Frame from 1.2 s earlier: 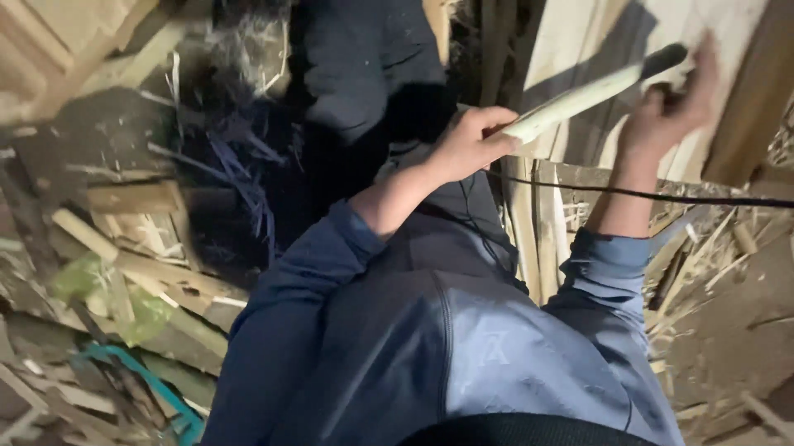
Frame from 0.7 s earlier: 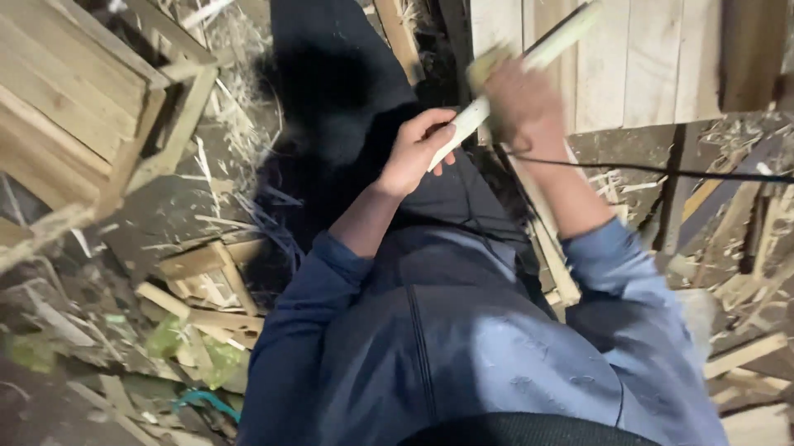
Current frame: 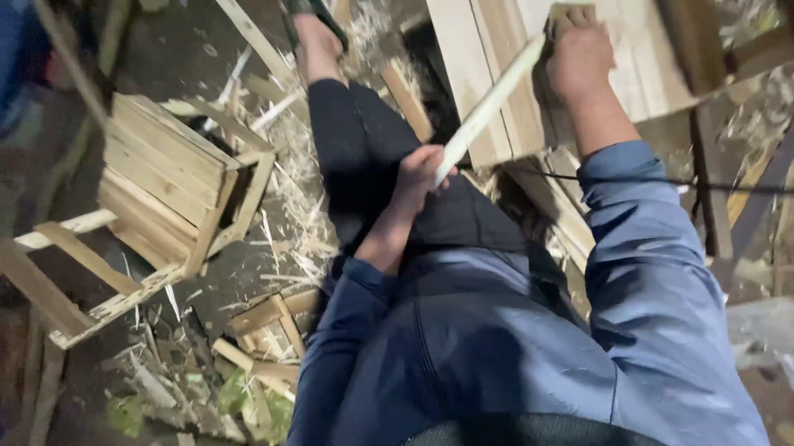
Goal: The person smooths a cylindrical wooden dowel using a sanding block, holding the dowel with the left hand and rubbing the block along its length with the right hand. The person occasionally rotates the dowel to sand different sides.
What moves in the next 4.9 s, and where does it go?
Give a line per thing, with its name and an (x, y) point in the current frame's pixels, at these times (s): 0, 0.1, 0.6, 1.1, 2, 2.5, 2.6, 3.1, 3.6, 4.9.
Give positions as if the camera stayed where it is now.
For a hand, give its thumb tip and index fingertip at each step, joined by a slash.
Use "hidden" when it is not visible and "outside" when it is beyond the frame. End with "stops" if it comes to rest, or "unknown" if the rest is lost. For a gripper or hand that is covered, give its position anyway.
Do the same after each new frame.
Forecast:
pale wooden dowel: (489, 109) (492, 116) (489, 119) (490, 121) (502, 127) (506, 123) (507, 120) (507, 117) (495, 119) (500, 116)
sanding block: (572, 27) (576, 34) (588, 83) (568, 78) (478, 143) (493, 127) (467, 138) (476, 134) (459, 144) (470, 136)
left hand: (437, 158)/(447, 153) (456, 166)/(455, 147) (445, 163)/(453, 160) (453, 176)/(449, 161) (453, 164)/(451, 150) (464, 163)/(461, 161) (460, 162)/(455, 165) (456, 157)/(458, 160) (445, 158)/(451, 158) (449, 145)/(457, 152)
right hand: (562, 45)/(557, 23) (566, 46)/(568, 11) (580, 100)/(582, 76) (561, 100)/(560, 65) (467, 169)/(463, 143) (495, 134)/(482, 122) (460, 161)/(452, 141) (470, 156)/(464, 135) (460, 174)/(446, 147) (468, 162)/(455, 136)

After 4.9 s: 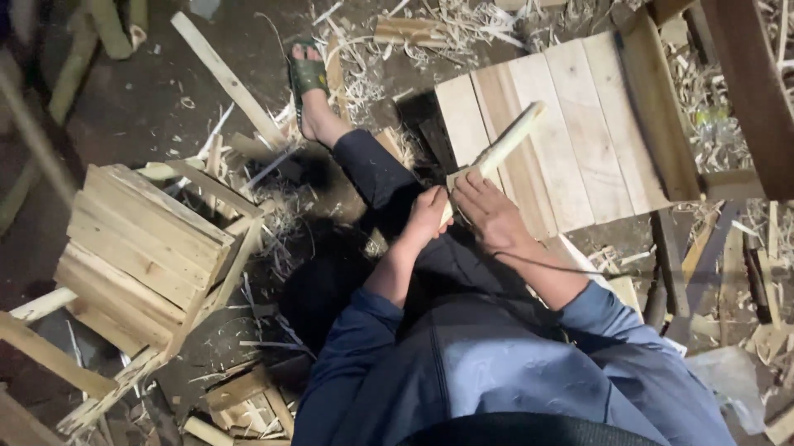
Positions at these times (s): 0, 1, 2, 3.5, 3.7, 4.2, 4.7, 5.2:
pale wooden dowel: (491, 159) (474, 163) (483, 152) (472, 150) (471, 149) (469, 152) (463, 156) (463, 155)
sanding block: (466, 187) (533, 95) (482, 164) (510, 117) (541, 74) (530, 85) (530, 76) (530, 67)
left hand: (444, 192)/(452, 196) (443, 190)/(453, 206) (441, 189)/(448, 204) (442, 192)/(439, 189) (439, 193)/(445, 200) (438, 194)/(441, 205) (435, 191)/(439, 203) (432, 192)/(436, 199)
right hand: (467, 213)/(451, 189) (531, 122)/(524, 88) (465, 184)/(471, 142) (499, 149)/(498, 106) (538, 93)/(539, 57) (530, 103)/(515, 72) (495, 160)/(471, 133) (524, 88)/(519, 48)

